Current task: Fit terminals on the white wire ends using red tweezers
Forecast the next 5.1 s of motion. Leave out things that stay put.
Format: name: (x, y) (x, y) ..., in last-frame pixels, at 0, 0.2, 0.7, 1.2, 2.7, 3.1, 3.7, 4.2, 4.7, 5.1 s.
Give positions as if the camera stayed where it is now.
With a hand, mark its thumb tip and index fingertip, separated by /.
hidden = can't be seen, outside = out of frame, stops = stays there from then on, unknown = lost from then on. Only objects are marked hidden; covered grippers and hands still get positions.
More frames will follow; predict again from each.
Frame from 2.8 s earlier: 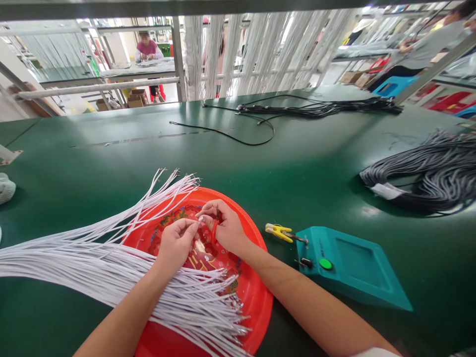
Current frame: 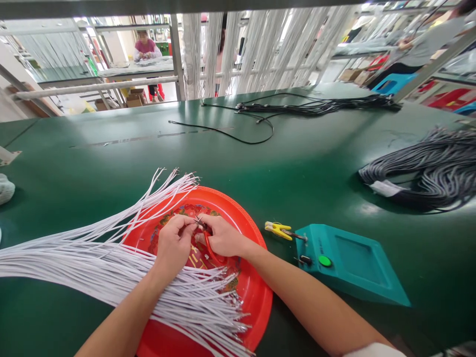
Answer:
red-handled snips: (207, 236) (217, 219) (220, 221) (216, 223) (215, 225) (218, 218) (206, 234) (206, 235) (214, 222) (206, 234)
right hand: (200, 235)/(201, 233) (206, 219)/(205, 215) (204, 214)/(208, 211) (200, 219)/(204, 214) (202, 219)/(203, 214) (199, 221)/(202, 213) (197, 232)/(199, 228) (201, 233)/(199, 230) (202, 219)/(203, 217) (198, 230)/(202, 229)

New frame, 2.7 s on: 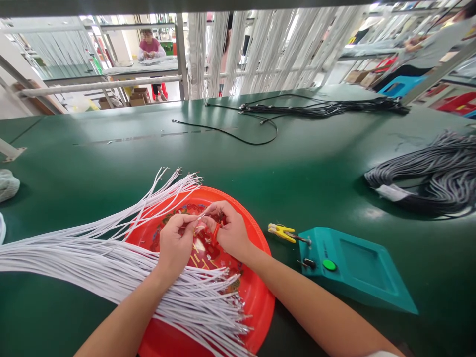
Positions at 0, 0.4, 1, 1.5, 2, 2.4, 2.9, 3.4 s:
red-handled snips: (218, 225) (221, 218) (209, 234) (209, 236) (217, 223) (208, 234) (216, 221) (222, 218)
right hand: (205, 219)/(207, 214) (203, 221)/(205, 213) (200, 232)/(201, 228) (203, 233)/(202, 230) (205, 219)/(206, 217) (201, 230)/(204, 229) (206, 221)/(207, 220) (209, 211)/(212, 208)

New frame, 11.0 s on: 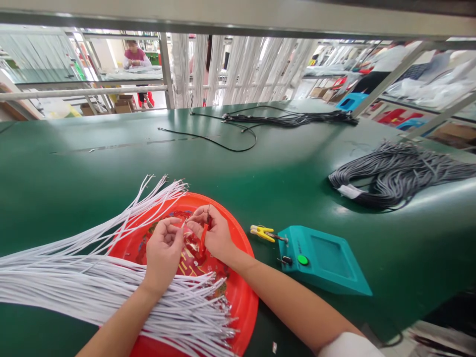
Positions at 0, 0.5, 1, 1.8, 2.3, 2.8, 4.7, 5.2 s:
red-handled snips: (205, 228) (205, 226) (207, 225) (200, 236) (202, 228) (208, 224) (214, 202) (209, 203)
left hand: (184, 228)/(177, 223) (184, 228)/(178, 224) (181, 226)/(176, 223) (187, 228)/(185, 229) (178, 230)/(183, 229) (179, 228)/(178, 226) unknown
right hand: (190, 222)/(194, 217) (190, 221)/(194, 217) (196, 217)/(198, 212) (190, 227)/(191, 222) (188, 226)/(194, 219) (188, 223)/(193, 215) (200, 196)/(207, 192) (197, 199)/(202, 195)

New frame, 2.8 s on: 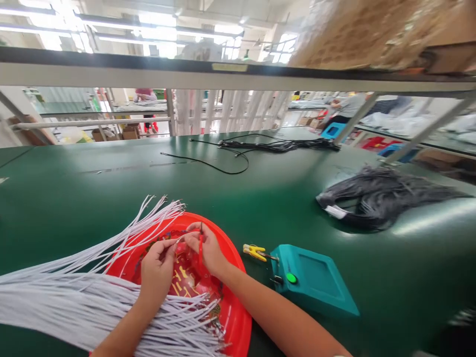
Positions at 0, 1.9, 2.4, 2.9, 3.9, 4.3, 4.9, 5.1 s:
red-handled snips: (201, 241) (207, 221) (203, 222) (204, 233) (201, 237) (197, 245) (197, 247) (194, 253)
single white wire: (178, 240) hidden hidden (182, 231) (182, 244) stops
right hand: (183, 239)/(188, 233) (194, 215)/(201, 212) (192, 218)/(197, 214) (190, 229)/(195, 224) (185, 235)/(191, 230) (184, 241)/(187, 236) (186, 239)/(189, 238) (189, 247)/(187, 244)

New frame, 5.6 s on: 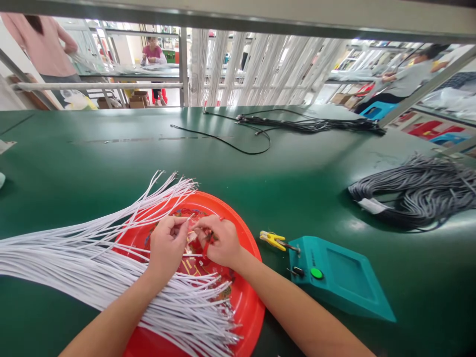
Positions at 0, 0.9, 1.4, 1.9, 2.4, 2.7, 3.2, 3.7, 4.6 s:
red-handled snips: (208, 241) (218, 228) (221, 219) (214, 225) (206, 235) (215, 229) (217, 225) (209, 233) (216, 227)
left hand: (187, 223)/(187, 223) (191, 229)/(193, 232) (187, 225)/(189, 225) (191, 226)/(192, 227) (191, 227)/(195, 227) (190, 228)/(194, 229) (188, 225)/(191, 224) (191, 227)/(192, 224) (188, 228)/(195, 229)
right hand: (202, 232)/(197, 228) (200, 232)/(194, 240) (208, 211)/(213, 210) (196, 222)/(203, 214) (204, 228)/(199, 226) (205, 234)/(195, 238) (204, 218)/(207, 214) (202, 224)/(202, 223) (200, 233)/(201, 222)

